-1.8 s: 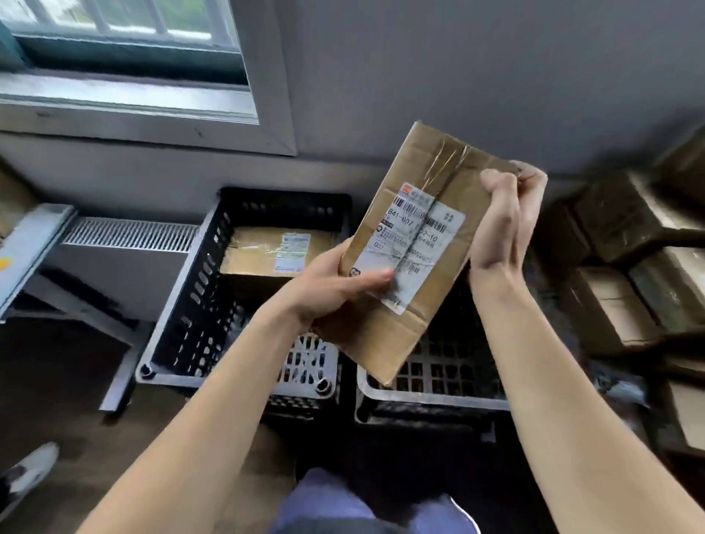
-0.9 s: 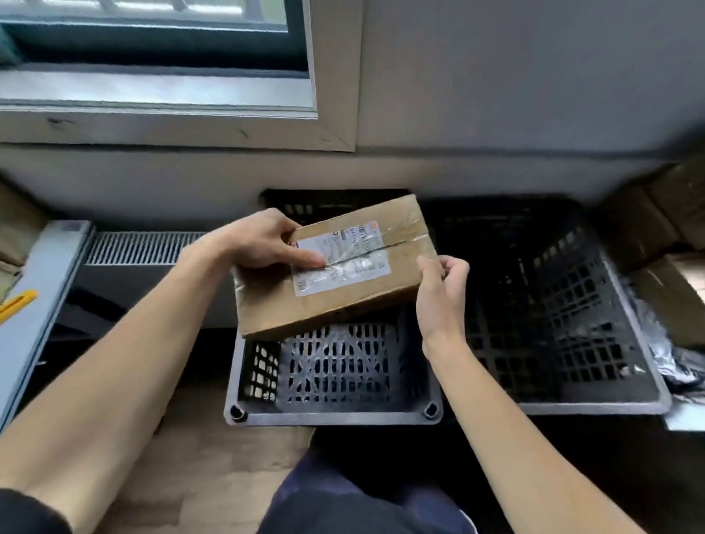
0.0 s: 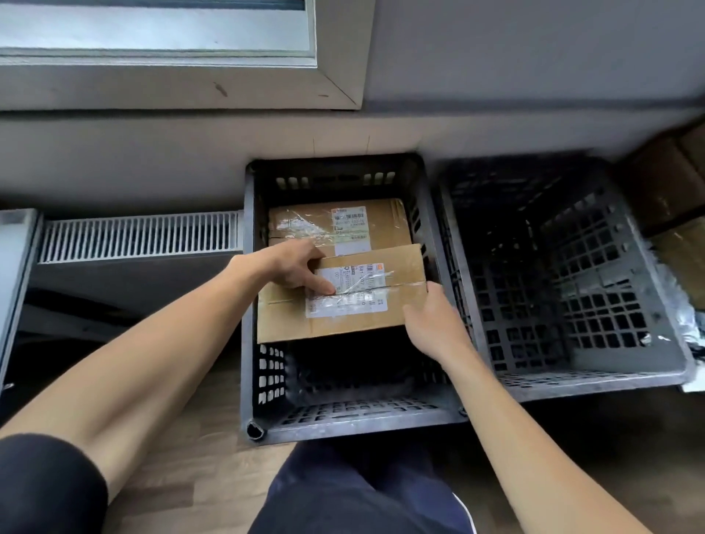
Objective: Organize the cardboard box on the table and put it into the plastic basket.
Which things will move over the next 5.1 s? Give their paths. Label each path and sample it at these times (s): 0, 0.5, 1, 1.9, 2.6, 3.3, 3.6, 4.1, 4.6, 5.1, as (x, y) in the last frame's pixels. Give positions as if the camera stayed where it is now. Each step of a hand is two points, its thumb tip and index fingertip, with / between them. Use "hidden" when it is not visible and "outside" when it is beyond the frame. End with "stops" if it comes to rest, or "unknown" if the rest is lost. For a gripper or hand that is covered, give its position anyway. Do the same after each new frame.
smooth cardboard box with white label: (343, 293) (347, 304) (347, 302) (358, 202) (349, 224) (349, 236) (344, 215) (344, 210) (343, 216) (338, 217)
left hand: (337, 292)/(322, 279) (335, 310)/(322, 267) (324, 343)/(314, 267) (321, 257)/(305, 152) (322, 291)/(318, 224) (312, 275)/(320, 219) (302, 248)/(318, 206) (319, 245)/(323, 205) (323, 248)/(327, 200) (405, 277)/(399, 238)
right hand: (409, 303)/(416, 289) (399, 327)/(414, 300) (399, 325)/(417, 298) (404, 234)/(452, 196) (398, 263)/(431, 237) (403, 278)/(424, 268) (395, 274)/(411, 263) (403, 247)/(404, 251) (395, 285)/(409, 265) (452, 272)/(463, 249)

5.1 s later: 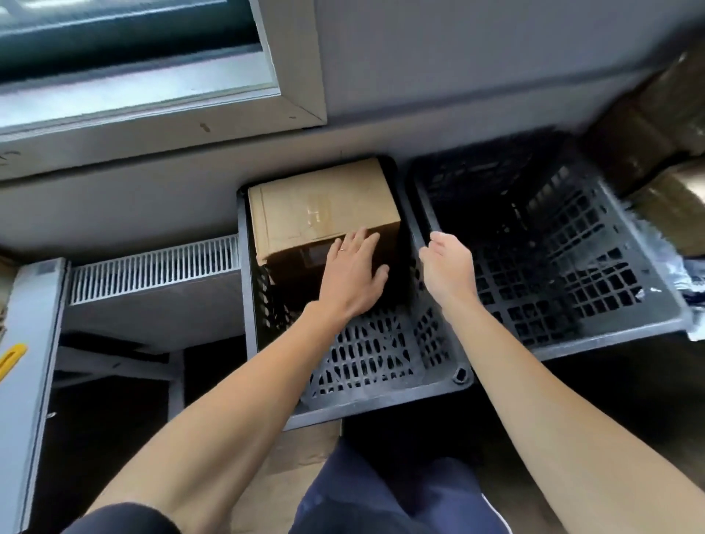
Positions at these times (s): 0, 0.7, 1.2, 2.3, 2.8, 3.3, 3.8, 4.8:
left hand: (385, 262)/(375, 229) outside outside outside outside outside outside outside
right hand: (426, 250)/(436, 230) outside outside outside outside outside outside outside

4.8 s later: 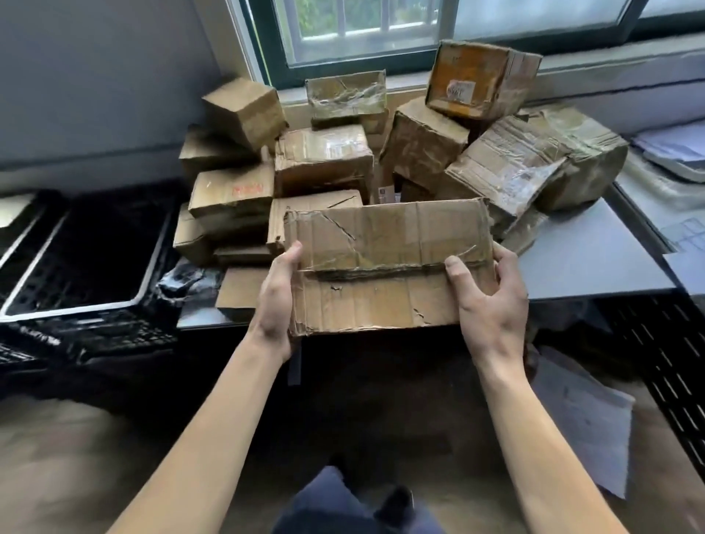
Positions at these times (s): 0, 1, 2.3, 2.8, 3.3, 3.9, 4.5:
creased cardboard box with green-printed tape: (390, 265) (361, 326) (341, 320) (356, 325) (349, 324) (350, 326) (340, 345)
left hand: (294, 242)/(325, 247) (266, 309)/(306, 315) (303, 317)/(290, 311) (272, 325)/(284, 313) (290, 320)/(267, 309) (287, 295)/(267, 276) (311, 274)/(317, 311)
right hand: (452, 254)/(473, 240) (411, 315)/(423, 301) (372, 304)/(364, 293) (397, 324)/(382, 319) (416, 330)/(398, 324) (434, 329)/(412, 324) (407, 319)/(396, 318)

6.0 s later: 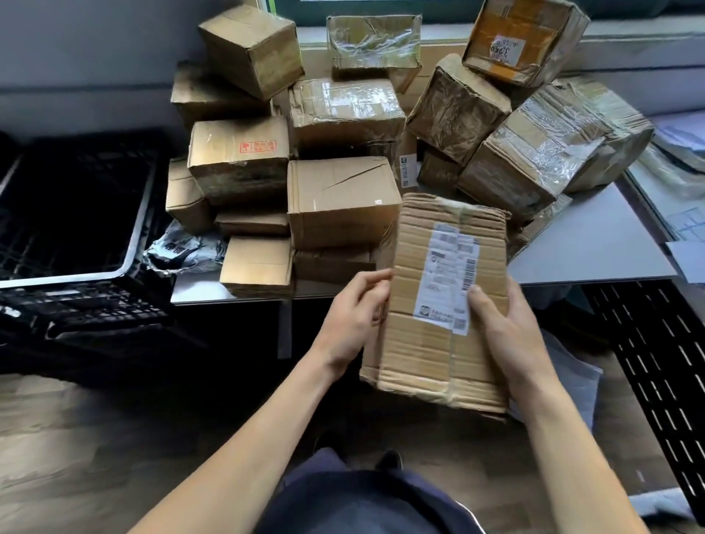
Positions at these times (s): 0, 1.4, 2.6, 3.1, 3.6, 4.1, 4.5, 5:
creased cardboard box with green-printed tape: (441, 303) (383, 331) (347, 375) (301, 445) (128, 427) outside outside outside
left hand: (388, 283)/(396, 279) (373, 315)/(360, 303) (344, 364)/(331, 343) (293, 431)/(277, 400) (116, 412)/(120, 381) outside outside outside
right hand: (468, 285)/(476, 259) (410, 313)/(427, 273) (382, 352)/(401, 316) (337, 405)/(363, 353) (148, 323)/(152, 304) (10, 235)/(14, 228) (43, 128)/(46, 128) outside/(4, 113)

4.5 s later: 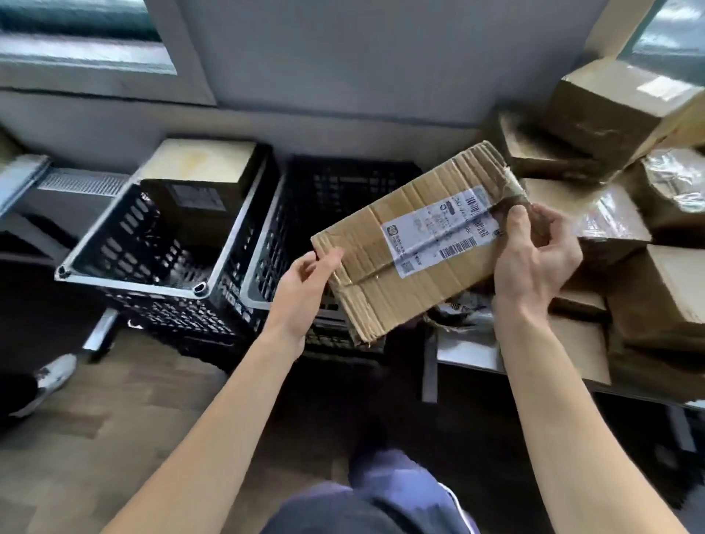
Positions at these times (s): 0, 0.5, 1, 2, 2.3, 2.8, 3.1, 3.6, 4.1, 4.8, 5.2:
creased cardboard box with green-printed tape: (419, 242) (330, 188) (233, 138) (160, 200) (177, 226) (187, 241) (189, 239) (196, 243) (187, 235) stops
left hand: (344, 242)/(332, 248) (270, 183)/(276, 180) (183, 151)/(189, 146) (122, 178)/(127, 176) (141, 211)/(140, 208) (159, 242)/(139, 218) (164, 245)/(149, 221) (168, 262)/(169, 225) (165, 259)/(170, 225) (162, 264)/(172, 236) (161, 262)/(171, 230)
right hand: (522, 206)/(524, 206) (391, 155)/(399, 161) (255, 91)/(263, 98) (192, 187)/(194, 197) (200, 228)/(205, 229) (197, 247)/(218, 244) (213, 241)/(222, 239) (223, 265)/(232, 248) (178, 250)/(196, 229) (180, 266)/(195, 232) (182, 259)/(193, 231)

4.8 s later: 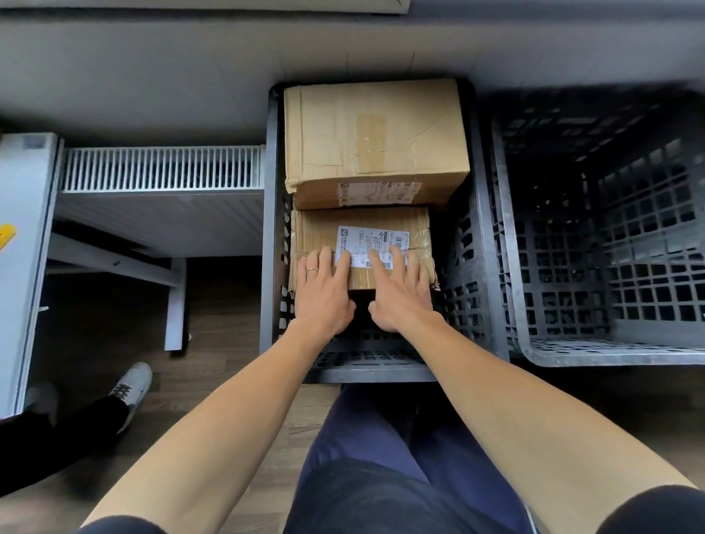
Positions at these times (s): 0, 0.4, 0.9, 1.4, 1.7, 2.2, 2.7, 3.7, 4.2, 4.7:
left hand: (348, 300)/(343, 255) (350, 299)/(342, 248) (436, 244)/(414, 213) outside outside outside outside outside outside outside
right hand: (376, 300)/(377, 245) (388, 296)/(383, 248) (464, 247)/(476, 206) outside outside outside outside outside outside outside

